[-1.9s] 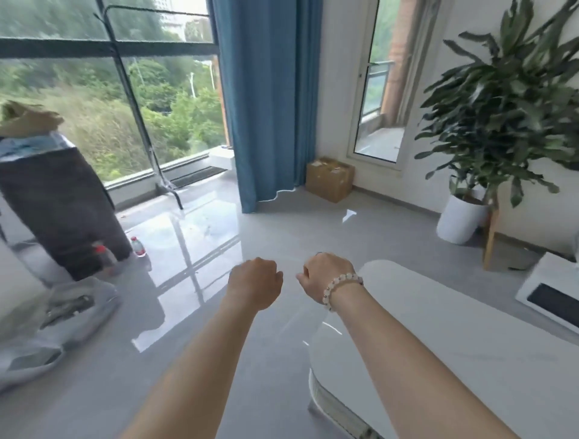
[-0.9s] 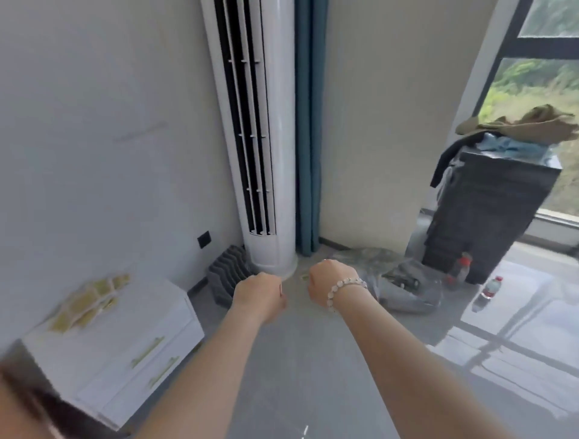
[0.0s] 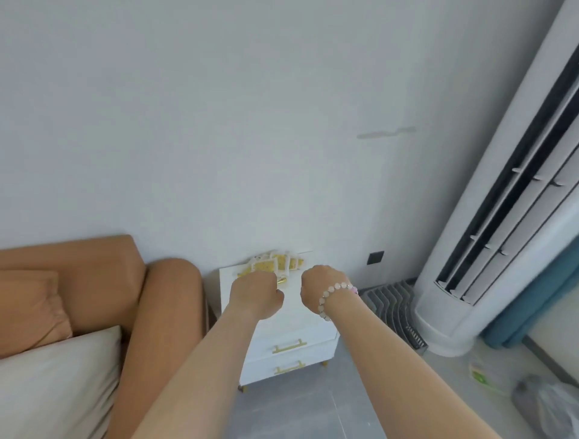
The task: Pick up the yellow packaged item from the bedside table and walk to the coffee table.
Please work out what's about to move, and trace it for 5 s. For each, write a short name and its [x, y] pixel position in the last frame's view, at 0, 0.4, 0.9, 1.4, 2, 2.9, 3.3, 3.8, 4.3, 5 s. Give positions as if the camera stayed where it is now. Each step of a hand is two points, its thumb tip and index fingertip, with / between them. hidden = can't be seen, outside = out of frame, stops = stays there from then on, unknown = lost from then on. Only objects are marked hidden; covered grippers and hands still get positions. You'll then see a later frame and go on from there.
bunch of yellow patterned packets: [263, 266] [263, 266] [263, 266] [263, 266] [257, 272] [256, 284] [257, 295] [274, 242] [323, 224] [456, 356]
bunch of yellow patterned packets: [281, 262] [281, 262] [281, 262] [281, 262] [277, 265] [263, 269] [266, 277] [311, 246] [351, 239] [490, 431]
left hand: [272, 285]/[270, 288] [245, 260]/[244, 264] [252, 254]/[251, 259] [248, 254]/[244, 260] [265, 276]/[244, 267] [261, 289]/[247, 285] [262, 295]/[251, 296] [279, 240]/[276, 243] [329, 224]/[327, 223] [466, 370]/[470, 365]
right hand: [317, 288]/[313, 291] [289, 260]/[287, 266] [296, 254]/[296, 260] [295, 257]/[295, 260] [271, 259]/[284, 267] [259, 272]/[262, 252] [263, 275]/[269, 272] [303, 241]/[312, 247] [346, 231]/[352, 238] [487, 397]/[501, 425]

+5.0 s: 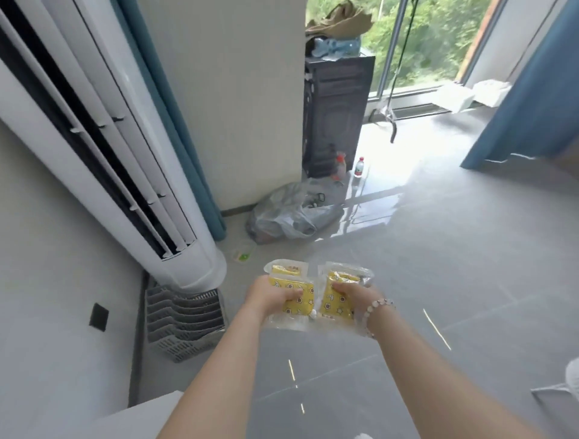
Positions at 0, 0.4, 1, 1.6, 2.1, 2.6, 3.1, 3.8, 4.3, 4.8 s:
bunch of yellow patterned packets: [289, 295] [471, 285] outside outside outside outside outside outside outside outside
bunch of yellow patterned packets: [342, 295] [533, 310] outside outside outside hidden outside outside outside outside
left hand: [303, 293]/[299, 287] [487, 293]/[477, 283] outside outside outside unknown
right hand: [324, 287]/[334, 284] [508, 294]/[508, 304] outside outside outside unknown

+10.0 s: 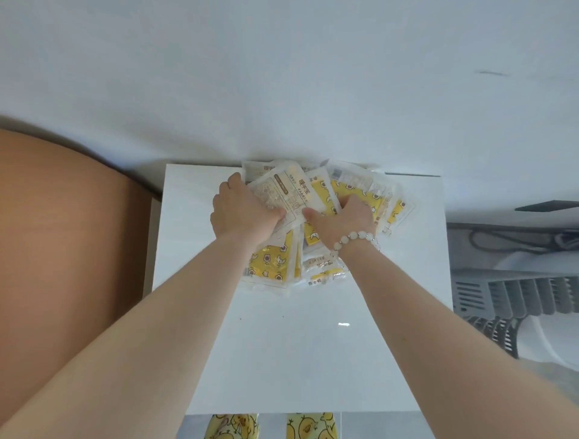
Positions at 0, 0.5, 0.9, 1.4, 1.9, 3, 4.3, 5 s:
bunch of packets with beige printed back: [280, 195] [295, 219] [259, 228] [256, 240] [475, 200] hidden hidden hidden
bunch of yellow patterned packets: [321, 207] [336, 223] [338, 254] [385, 266] outside hidden hidden hidden
left hand: [284, 206]/[238, 175] [295, 232]/[257, 200] [263, 235]/[233, 219] [259, 244]/[227, 231] [513, 203]/[410, 150] unknown
right hand: [303, 206]/[333, 200] [313, 240]/[353, 217] [325, 257]/[345, 260] [370, 256]/[381, 258] outside unknown

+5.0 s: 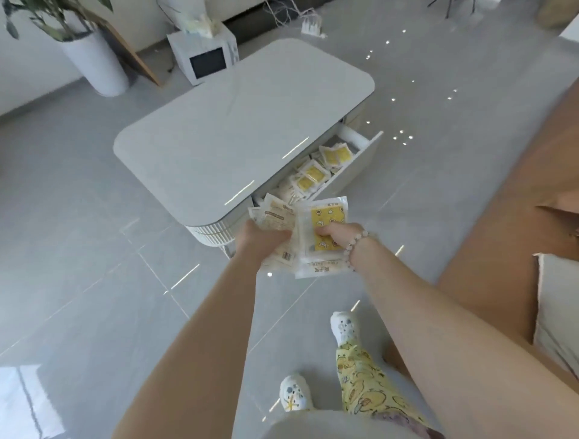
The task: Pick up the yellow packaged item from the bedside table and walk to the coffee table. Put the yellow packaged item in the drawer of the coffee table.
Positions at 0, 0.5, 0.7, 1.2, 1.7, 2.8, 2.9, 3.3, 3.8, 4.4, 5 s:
bunch of packets with beige printed back: [276, 232] [335, 162] [356, 143] [364, 130] [338, 95] [307, 168] [305, 171] [306, 174] [310, 167] [310, 167] hidden
bunch of yellow patterned packets: [324, 235] [378, 166] [396, 149] [397, 136] [367, 96] [318, 163] [317, 166] [317, 162] [320, 152] [320, 152] hidden
left hand: [287, 228]/[272, 224] [347, 157]/[328, 158] [369, 140]/[349, 141] [376, 126]/[360, 128] [348, 89]/[333, 97] [310, 163]/[303, 171] [308, 167]/[302, 171] [307, 170]/[296, 180] [305, 143]/[304, 152] [250, 46]/[243, 62] [179, 161]/[164, 182]
right hand: [314, 229]/[324, 237] [371, 157]/[375, 169] [391, 139]/[397, 153] [394, 126]/[400, 140] [362, 89]/[369, 98] [315, 162]/[319, 164] [314, 164]/[319, 164] [314, 164]/[320, 153] [320, 129]/[321, 133] [264, 24]/[256, 32] [184, 136]/[168, 144]

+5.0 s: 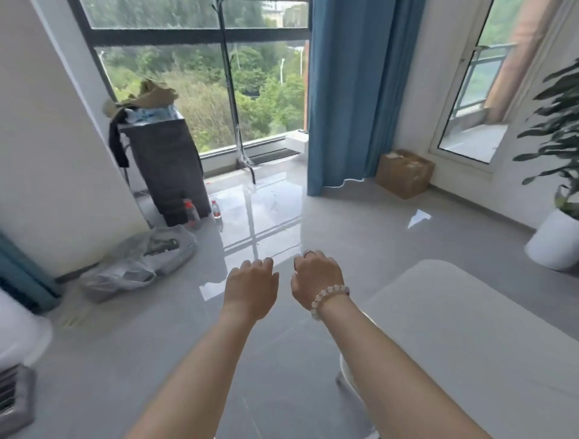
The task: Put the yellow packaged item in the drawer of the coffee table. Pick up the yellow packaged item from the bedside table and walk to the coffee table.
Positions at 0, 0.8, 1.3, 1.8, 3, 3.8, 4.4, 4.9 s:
left hand: [275, 266]/[268, 261] [26, 316]/[16, 320] outside outside outside outside outside outside
right hand: [294, 267]/[296, 260] [46, 309]/[52, 302] outside outside outside outside outside outside

